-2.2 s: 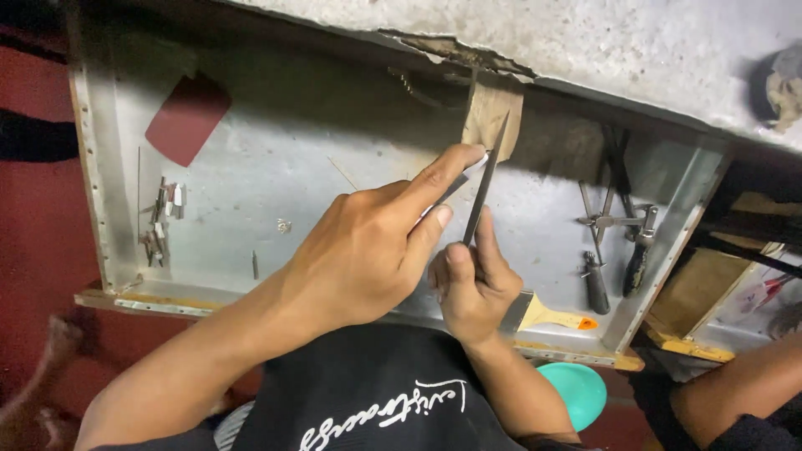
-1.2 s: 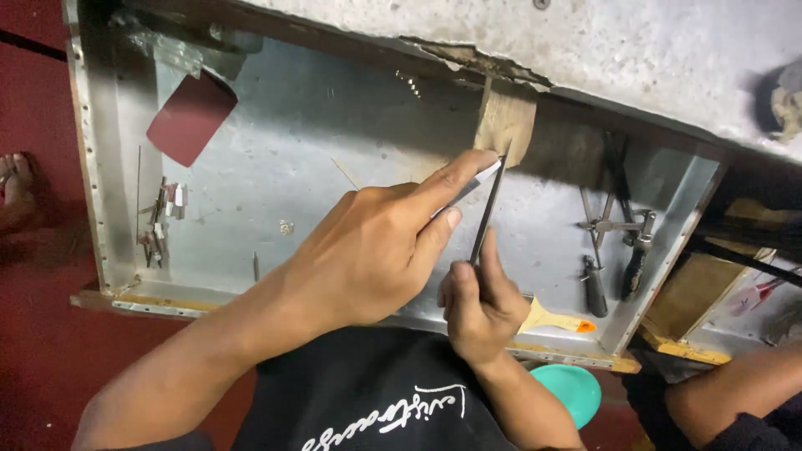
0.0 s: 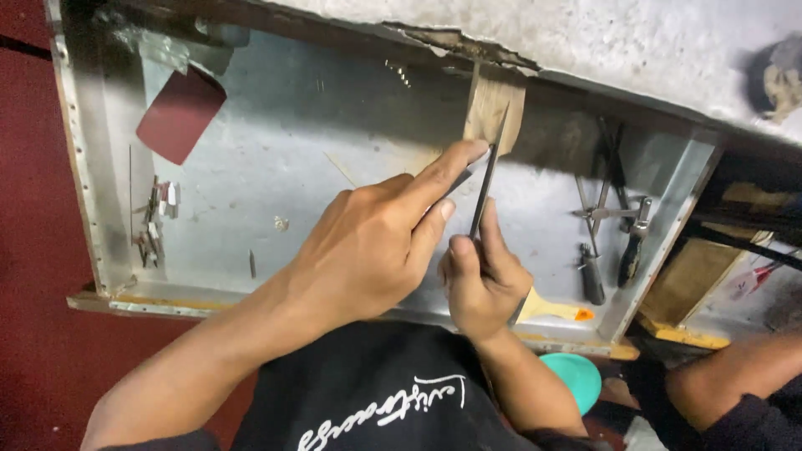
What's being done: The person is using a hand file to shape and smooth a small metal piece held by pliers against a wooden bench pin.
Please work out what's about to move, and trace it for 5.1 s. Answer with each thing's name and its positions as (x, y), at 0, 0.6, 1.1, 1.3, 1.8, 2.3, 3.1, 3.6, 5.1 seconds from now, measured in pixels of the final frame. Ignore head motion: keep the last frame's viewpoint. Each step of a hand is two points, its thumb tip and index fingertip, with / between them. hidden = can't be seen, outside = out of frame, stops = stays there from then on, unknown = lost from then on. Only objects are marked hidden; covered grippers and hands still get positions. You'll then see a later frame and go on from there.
steel hand file: (486, 183) (555, 175) (537, 198) (537, 186) (482, 197) (481, 196) (499, 190) (576, 200) (491, 187)
red-handled pliers: (449, 189) (446, 276) (473, 284) (470, 280) (408, 205) (409, 204) (447, 236) (471, 257) (411, 178)
small metal piece: (491, 148) (510, 242) (510, 272) (510, 264) (492, 155) (489, 153) (490, 152) (511, 234) (487, 153)
left hand: (441, 211)/(479, 140) (423, 308)/(484, 243) (440, 309)/(490, 264) (438, 307)/(490, 256) (428, 222)/(473, 157) (406, 222)/(472, 153) (394, 212)/(473, 151) (438, 287)/(491, 225) (405, 176)/(484, 146)
right hand: (461, 241)/(493, 205) (496, 253)/(502, 216) (501, 273)/(493, 261) (506, 268)/(492, 256) (473, 259)/(496, 219) (461, 257)/(490, 221) (506, 247)/(516, 206) (498, 254)/(512, 231) (500, 252)/(515, 225)

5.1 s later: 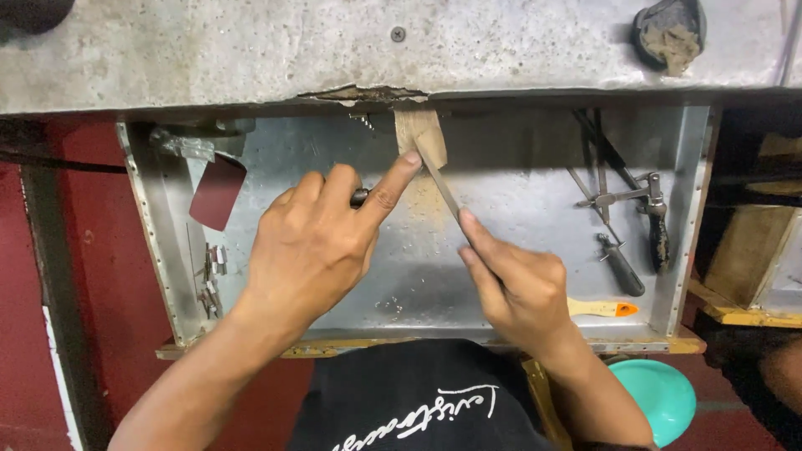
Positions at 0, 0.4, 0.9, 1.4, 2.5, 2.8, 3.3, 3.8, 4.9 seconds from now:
steel hand file: (444, 190) (430, 169) (441, 187) (439, 187) (440, 178) (464, 199) (438, 161) (454, 204) (451, 197)
left hand: (361, 197)/(412, 156) (360, 197)/(413, 155) (339, 200)/(413, 155) (340, 197)/(410, 155) (341, 202)/(415, 152) (345, 202)/(412, 153) (338, 198)/(414, 152) (338, 206)/(411, 154) (356, 202)/(405, 152)
right hand: (469, 248)/(470, 220) (454, 234)/(458, 200) (466, 244)/(467, 210) (463, 246)/(466, 212) (464, 228)/(463, 206) (488, 258)/(491, 233) (469, 224)/(469, 198) (479, 246)/(480, 222) (479, 244)/(486, 220)

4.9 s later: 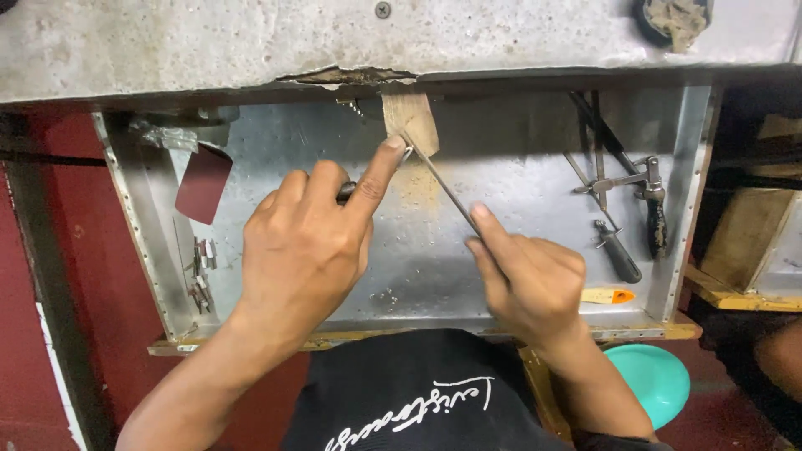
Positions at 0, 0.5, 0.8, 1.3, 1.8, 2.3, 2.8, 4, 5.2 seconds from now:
steel hand file: (445, 188) (439, 183) (467, 203) (431, 172) (444, 190) (456, 191) (441, 183) (461, 172) (449, 183)
red-handled pliers: (348, 190) (349, 188) (349, 187) (353, 190) (351, 190) (348, 188) (354, 189) (374, 183) (379, 173)
left hand: (345, 195)/(395, 141) (341, 189)/(395, 139) (335, 192)/(395, 138) (327, 188)/(399, 136) (339, 191)/(400, 140) (339, 190)/(400, 139) (323, 198)/(403, 137) (360, 209)/(387, 152) (366, 202)/(396, 140)
right hand: (475, 236)/(481, 211) (471, 232)/(474, 208) (492, 250)/(500, 226) (464, 229)/(468, 205) (476, 238)/(480, 217) (475, 239)/(475, 201) (476, 245)/(471, 209) (486, 236)/(489, 196) (466, 249)/(467, 210)

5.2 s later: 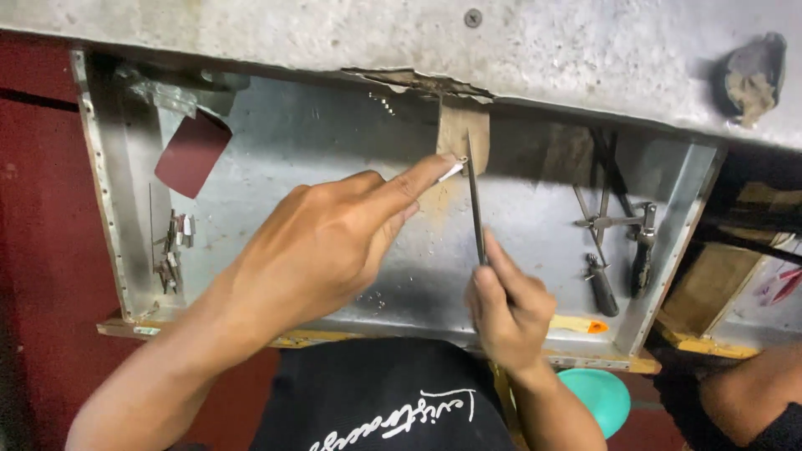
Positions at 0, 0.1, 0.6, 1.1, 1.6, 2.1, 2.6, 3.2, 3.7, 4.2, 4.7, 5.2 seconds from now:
steel hand file: (475, 203) (475, 211) (470, 215) (487, 207) (474, 225) (478, 173) (477, 218) (473, 212) (478, 188) (533, 180) (482, 210) (478, 216)
red-handled pliers: (426, 189) (428, 190) (427, 192) (440, 203) (434, 207) (429, 201) (432, 206) (437, 204) (437, 203) (436, 268) (379, 191) (395, 198)
small metal piece: (464, 159) (464, 163) (463, 163) (474, 172) (468, 175) (461, 173) (466, 176) (466, 173) (467, 174) (483, 251) (455, 171) (470, 174)
left hand: (405, 216)/(452, 158) (406, 218)/(455, 158) (406, 219)/(450, 160) (421, 229)/(452, 174) (414, 232)/(449, 177) (402, 227)/(443, 172) (411, 228)/(445, 173) (414, 230)/(446, 175) (414, 230)/(447, 176) (408, 295)/(458, 240) (367, 196)/(445, 167) (349, 195)/(462, 165)
right hand: (483, 272)/(490, 233) (478, 278)/(488, 243) (466, 286)/(480, 251) (486, 276)/(501, 240) (469, 288)/(484, 255) (471, 250)/(487, 215) (471, 283)/(486, 252) (464, 278)/(478, 243) (469, 254)/(486, 221) (490, 260)/(493, 234) (500, 271)/(499, 229) (499, 286)/(505, 253)

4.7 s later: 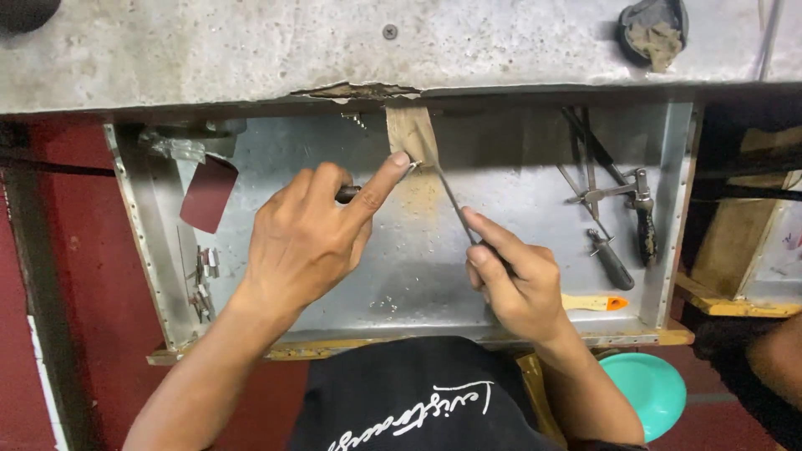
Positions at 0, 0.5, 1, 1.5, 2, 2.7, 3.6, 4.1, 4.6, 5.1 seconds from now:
steel hand file: (451, 197) (451, 203) (428, 181) (432, 165) (455, 203) (452, 195) (457, 187) (447, 192) (460, 197) (451, 176)
red-handled pliers: (351, 193) (360, 195) (359, 196) (363, 196) (363, 194) (362, 194) (381, 190) stops
left hand: (346, 200)/(400, 161) (322, 198)/(412, 156) (331, 198)/(407, 152) (335, 198)/(413, 155) (331, 196)/(413, 157) (327, 197)/(411, 152) (379, 209)/(407, 157) stops
right hand: (478, 250)/(470, 211) (482, 266)/(481, 233) (460, 252)/(459, 222) (465, 233)/(464, 206) (486, 260)/(482, 227) (484, 257)/(484, 228) (477, 238)/(474, 196) (459, 252)/(463, 212) (481, 249)/(477, 212) (469, 234)/(469, 191)

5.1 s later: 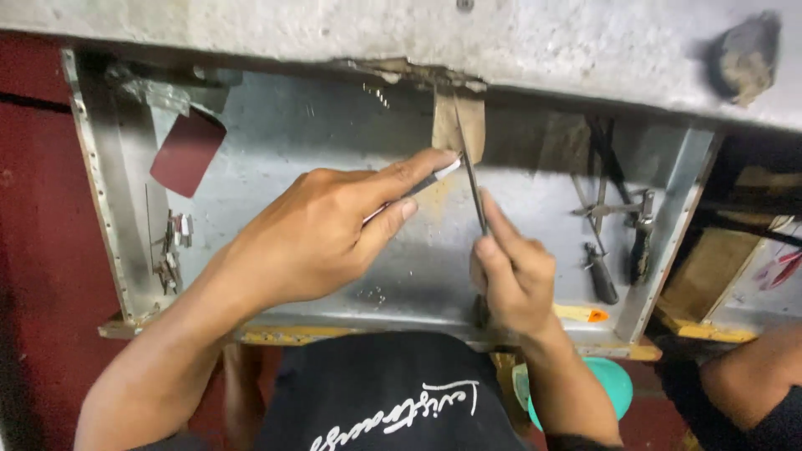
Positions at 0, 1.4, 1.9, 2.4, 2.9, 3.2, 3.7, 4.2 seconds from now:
steel hand file: (471, 175) (524, 218) (468, 182) (473, 210) (462, 168) (476, 190) (456, 156) (479, 205)
red-handled pliers: (411, 192) (424, 302) (380, 185) (385, 188) stops
small metal piece: (461, 158) (489, 274) (451, 162) (459, 165) stops
left hand: (410, 211)/(451, 154) (411, 317)/(482, 275) (386, 189)/(437, 157) (380, 177)/(446, 155) (383, 178)/(442, 148) (386, 178)/(447, 147) (382, 184)/(443, 150) (380, 177)/(445, 151)
right hand: (483, 240)/(488, 195) (488, 273)/(488, 254) (501, 256)/(504, 230) (504, 275)/(506, 253) (499, 248)/(495, 224) (511, 263)/(507, 239) (505, 237)/(493, 217) (505, 267)/(508, 246)

